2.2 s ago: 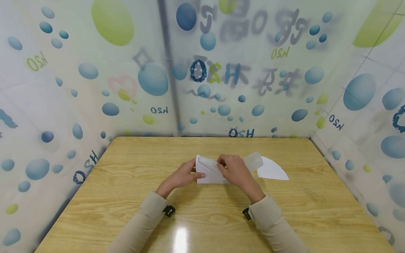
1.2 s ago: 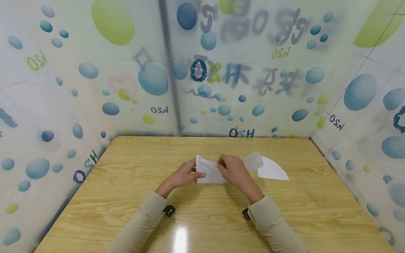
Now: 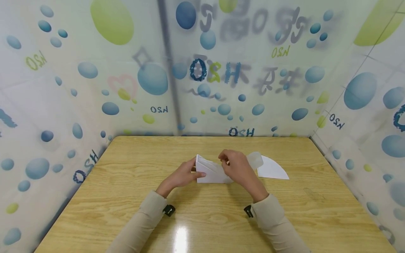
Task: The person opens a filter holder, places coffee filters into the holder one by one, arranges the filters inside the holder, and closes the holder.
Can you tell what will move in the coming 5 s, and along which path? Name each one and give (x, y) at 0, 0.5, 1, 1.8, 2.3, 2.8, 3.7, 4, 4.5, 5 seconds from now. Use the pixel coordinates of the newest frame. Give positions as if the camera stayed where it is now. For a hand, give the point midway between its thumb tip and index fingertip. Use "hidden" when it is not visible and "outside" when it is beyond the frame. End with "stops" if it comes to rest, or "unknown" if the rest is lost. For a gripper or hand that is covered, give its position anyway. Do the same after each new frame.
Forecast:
right hand: (217, 161) (223, 154) (240, 145) (261, 144) (267, 147) (271, 157) (276, 166) stops

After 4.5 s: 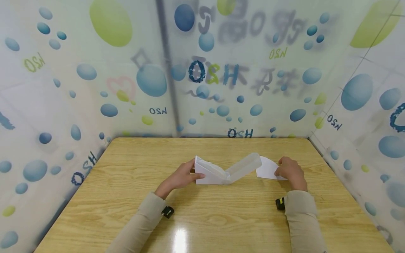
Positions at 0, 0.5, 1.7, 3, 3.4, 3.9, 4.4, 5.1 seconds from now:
white paper coffee filter: (270, 170) (269, 169) (270, 167) (273, 155) (273, 152) (275, 147) (274, 143) (273, 139)
right hand: (275, 169) (275, 170) (279, 170) (280, 158) (282, 154) (284, 149) (284, 145) (283, 143)

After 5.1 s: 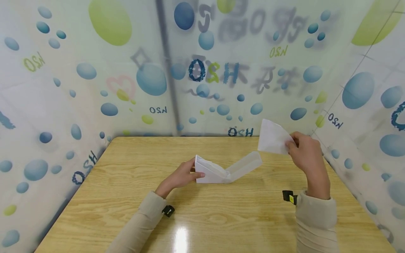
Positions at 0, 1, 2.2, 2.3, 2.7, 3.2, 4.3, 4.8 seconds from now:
white paper coffee filter: (273, 138) (260, 138) (231, 147) (228, 149) (223, 151) (219, 153) (210, 159) (209, 159)
right hand: (283, 142) (271, 141) (240, 149) (238, 150) (231, 152) (228, 154) (218, 159) (216, 160)

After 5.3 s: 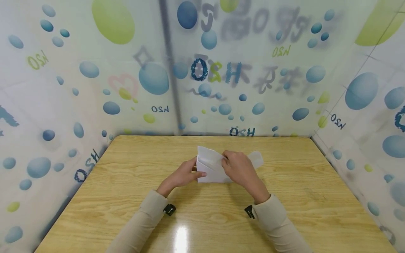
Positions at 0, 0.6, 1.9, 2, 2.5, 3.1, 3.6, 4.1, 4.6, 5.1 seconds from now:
right hand: (218, 160) (218, 162) (219, 163) (219, 163) (219, 164) (218, 166) (218, 167) (221, 164) (233, 153) (249, 148)

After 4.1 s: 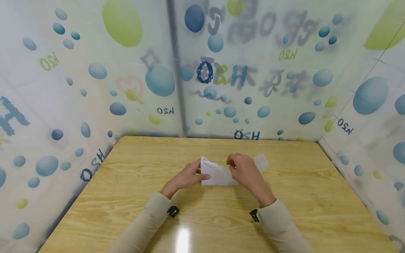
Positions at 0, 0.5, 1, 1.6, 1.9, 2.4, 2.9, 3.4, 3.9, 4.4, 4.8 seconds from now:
right hand: (225, 166) (238, 156) (254, 151) (258, 160) (258, 162) (258, 163) (258, 164) (258, 163) (255, 162) (251, 160) (249, 159)

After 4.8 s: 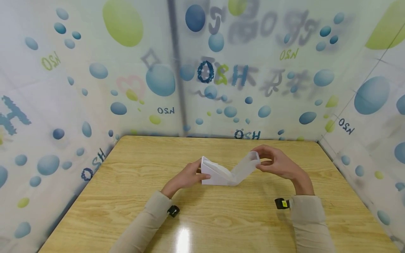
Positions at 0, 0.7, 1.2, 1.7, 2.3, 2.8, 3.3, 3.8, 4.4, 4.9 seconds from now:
right hand: (250, 159) (246, 159) (243, 158) (241, 159) (235, 159) (229, 160) (227, 161) (225, 162) (223, 165) (221, 167)

